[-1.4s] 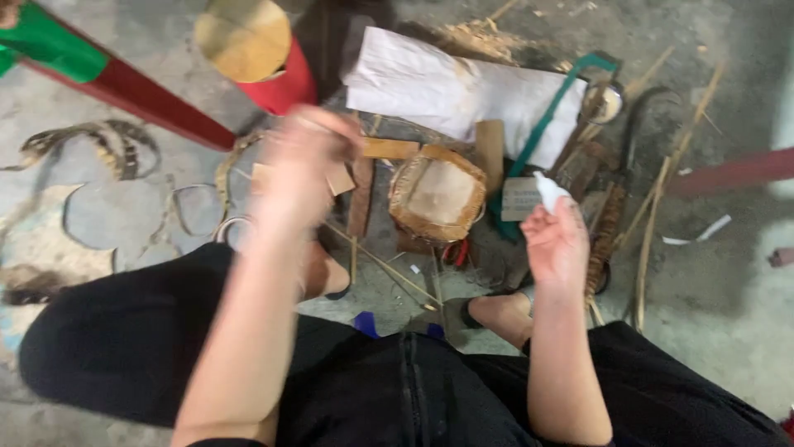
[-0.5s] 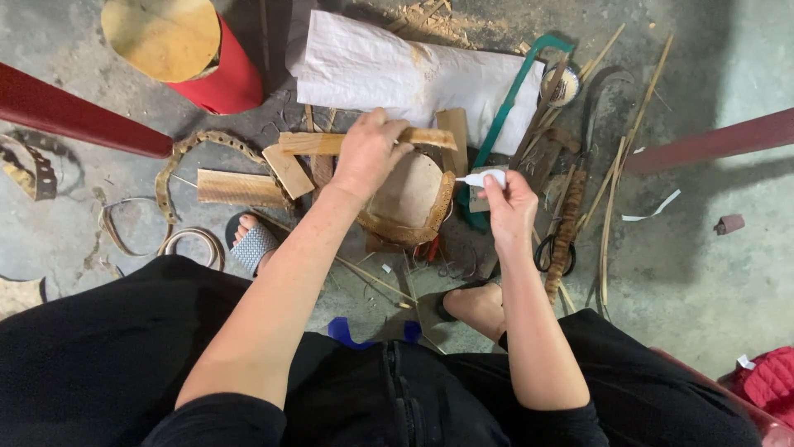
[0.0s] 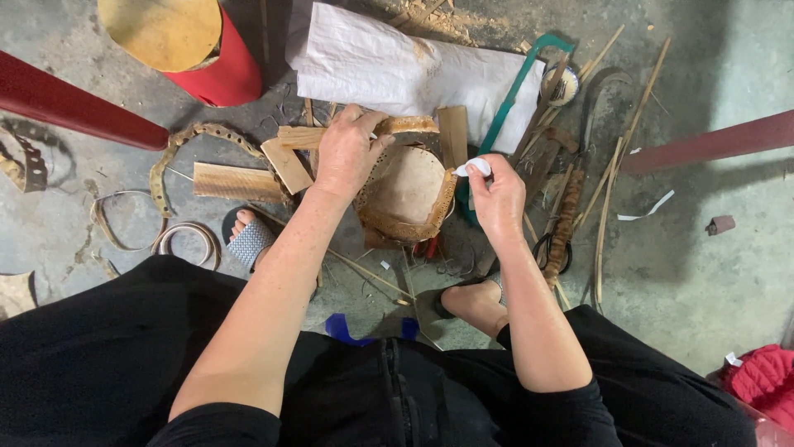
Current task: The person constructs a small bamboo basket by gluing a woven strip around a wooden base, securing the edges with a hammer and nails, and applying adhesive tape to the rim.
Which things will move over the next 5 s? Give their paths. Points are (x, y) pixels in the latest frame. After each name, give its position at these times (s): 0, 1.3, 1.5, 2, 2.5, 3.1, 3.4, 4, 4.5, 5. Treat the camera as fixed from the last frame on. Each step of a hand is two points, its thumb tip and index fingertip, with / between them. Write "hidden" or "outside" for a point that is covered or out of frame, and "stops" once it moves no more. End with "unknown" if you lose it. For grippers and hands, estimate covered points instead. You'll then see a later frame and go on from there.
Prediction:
small white glue bottle: (474, 168) (473, 171) (468, 159) (418, 149) (420, 147) (419, 151) (416, 147) (497, 146) (479, 191) (462, 233)
small white bottle cap: (372, 135) (365, 138) (357, 135) (341, 135) (345, 138) (345, 141) (343, 140) hidden hidden hidden
curved golden-brown strip: (402, 124) (394, 125) (383, 120) (366, 119) (369, 123) (369, 126) (368, 125) (423, 159) (430, 163) (423, 157)
left hand: (392, 140)/(384, 119) (384, 141)/(378, 120) (373, 138)/(365, 117) (356, 137)/(348, 116) (358, 140)/(352, 120) (360, 142)/(352, 123) (358, 143)/(351, 122) (400, 169)/(404, 150) (408, 174)/(415, 154) (346, 116)/(344, 101)
right hand: (472, 169)/(476, 166) (468, 170)/(473, 168) (461, 158)/(462, 157) (408, 150)/(411, 144) (408, 150)/(410, 144) (411, 151)/(414, 146) (406, 147)/(412, 142) (506, 163)/(519, 157) (439, 182)/(442, 160) (445, 180)/(451, 167)

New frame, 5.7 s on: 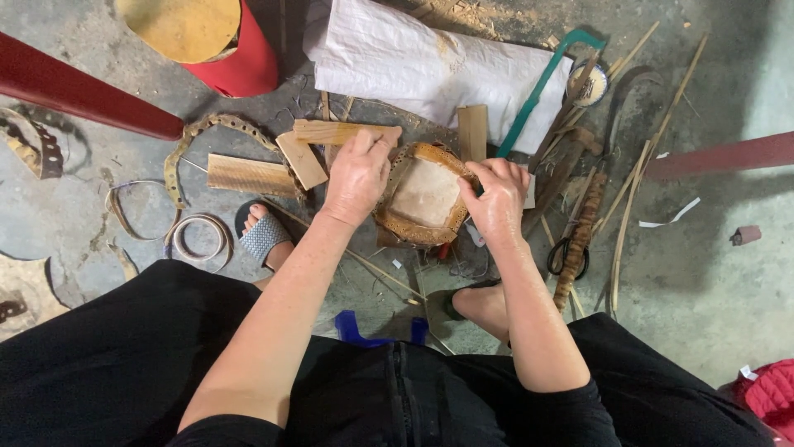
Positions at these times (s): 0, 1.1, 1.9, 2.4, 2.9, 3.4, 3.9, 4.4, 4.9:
left hand: (384, 156)/(396, 133) (420, 186)/(440, 161) (416, 187)/(432, 164) (406, 181)/(427, 158) (408, 186)/(430, 159) (413, 182)/(438, 158) (418, 185)/(444, 164) (418, 195)/(452, 172) (414, 199)/(453, 175)
right hand: (461, 182)/(469, 168) (488, 179)/(484, 166) (468, 176)/(473, 160) (463, 178)/(470, 159) (465, 177)/(473, 158) (475, 178)/(472, 164) (464, 188)/(461, 173) (477, 181)/(466, 166) (509, 187)/(512, 174)

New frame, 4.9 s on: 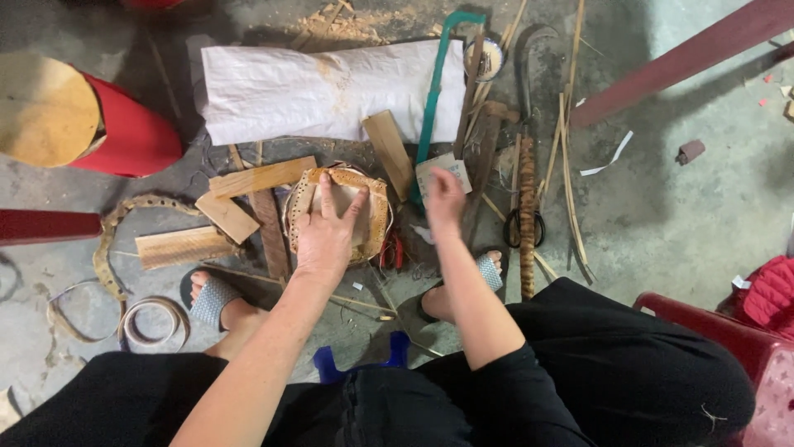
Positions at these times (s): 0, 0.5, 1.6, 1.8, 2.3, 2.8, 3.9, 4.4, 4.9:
small white glue bottle: (423, 233) (421, 231) (370, 186) (372, 189) (368, 190) (326, 201) (345, 190) (334, 204) (332, 206)
small white bottle cap: hidden hidden hidden hidden hidden (313, 182) (314, 192) (292, 176) (321, 191)
left hand: (339, 227)/(367, 193) (347, 223)/(366, 194) (340, 233)/(368, 193) (340, 230)/(361, 193) (290, 191)/(295, 173) (299, 180)/(296, 150) (313, 180)/(329, 177) (269, 165)/(285, 170) (310, 173)/(315, 184)
right hand: (434, 185)/(431, 172) (424, 207)/(423, 206) (396, 169)/(387, 162) (388, 174)/(383, 173) (382, 172)/(380, 170) (342, 200)/(337, 171) (349, 195)/(344, 166) (340, 209)/(329, 182) (346, 208)/(335, 186)

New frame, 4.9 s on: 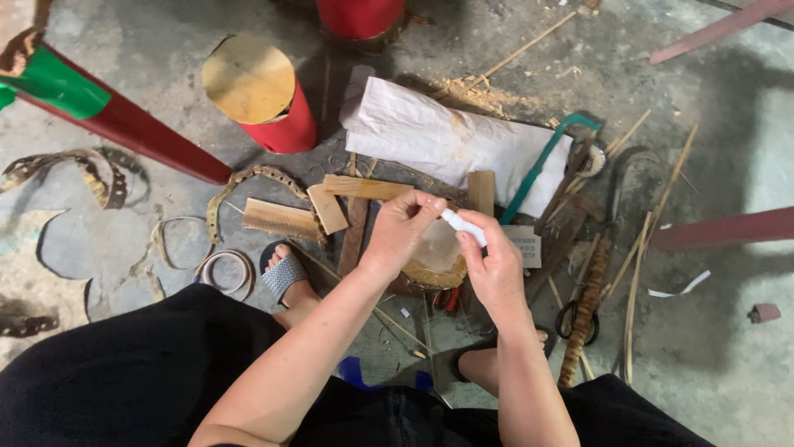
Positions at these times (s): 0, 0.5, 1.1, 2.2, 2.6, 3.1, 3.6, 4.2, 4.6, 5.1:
small white glue bottle: (465, 227) (464, 232) (444, 237) hidden hidden (190, 182) stops
left hand: (445, 197)/(442, 206) (450, 204)/(445, 212) (447, 214)/(441, 218) (167, 191)/(170, 188) (181, 189)/(182, 191) (191, 197)/(168, 193) (322, 167)/(315, 160) (447, 211)/(427, 177) (441, 204)/(424, 182) (433, 202)/(430, 182)
right hand: (461, 234)/(459, 214) (459, 234)/(456, 221) (461, 224)/(455, 212) (561, 213)/(564, 204) (542, 205)/(542, 197) (523, 210)/(524, 201) (489, 218)/(481, 214) (469, 223)/(467, 215) stops

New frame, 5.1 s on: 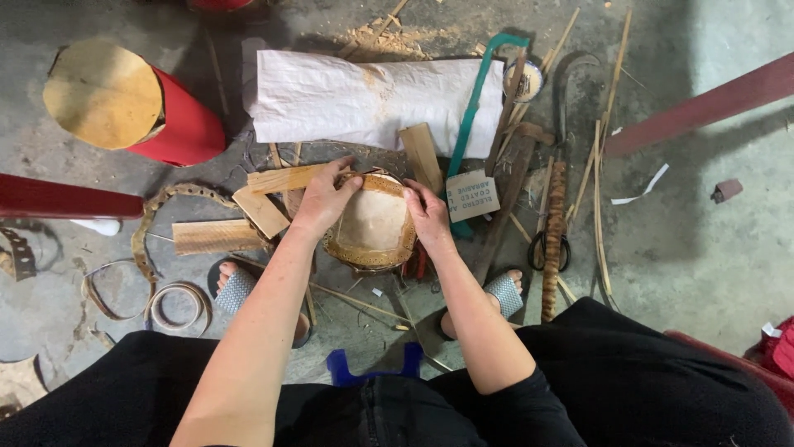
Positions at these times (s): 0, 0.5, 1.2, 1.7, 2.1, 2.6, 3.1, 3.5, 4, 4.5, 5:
rusty claw hammer with wooden handle: (519, 169) (519, 169) (519, 169) (519, 169) (519, 169) (520, 170) (588, 122) (484, 225) (477, 217) stops
left hand: (360, 179)/(354, 157) (364, 183)/(359, 169) (376, 202)/(380, 181) (419, 266)/(410, 209) (413, 269)/(411, 214) stops
right hand: (407, 189)/(405, 180) (407, 190)/(405, 180) (407, 191)/(406, 180) (405, 189)/(413, 174) (480, 163)/(492, 158) (505, 182)/(525, 172) (555, 142)/(576, 134) (469, 236)/(478, 207) (459, 227)/(471, 200) (455, 232)/(464, 204) (455, 232)/(468, 206)

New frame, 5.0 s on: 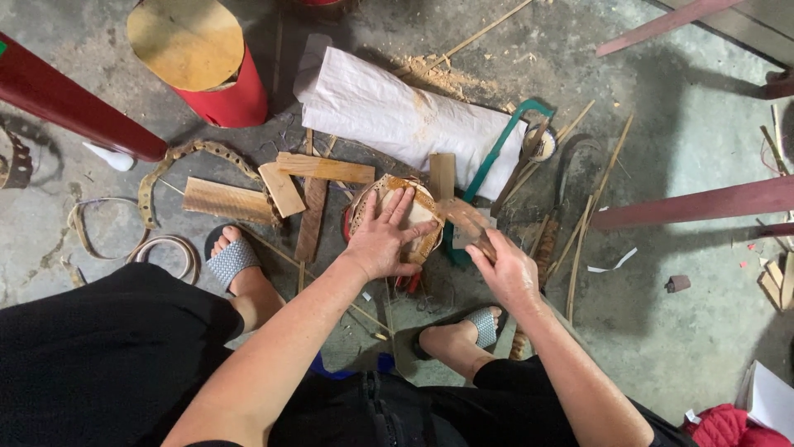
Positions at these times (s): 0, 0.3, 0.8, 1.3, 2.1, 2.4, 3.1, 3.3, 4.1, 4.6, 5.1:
rusty claw hammer with wooden handle: (490, 246) (490, 249) (480, 247) (435, 217) (416, 209) (410, 209) (418, 205) (415, 204) (410, 213) (416, 205) (483, 218)
left hand: (421, 271)/(434, 224) (422, 269)/(437, 223) (420, 270)/(433, 223) (419, 269)/(431, 220) (419, 268)/(419, 223) (422, 268)/(418, 222) (422, 267)/(425, 220) (422, 266)/(425, 218) (421, 267)/(419, 225) (423, 265)/(423, 218) (417, 215)/(419, 183)
right hand: (467, 252)/(483, 233) (465, 253)/(482, 235) (466, 251)/(482, 233) (431, 219)/(445, 200) (415, 212)/(433, 195) (410, 215)/(429, 197) (417, 206)/(435, 192) (416, 205)/(433, 192) (409, 211)/(425, 199) (416, 205)/(427, 203) (478, 225)/(483, 229)

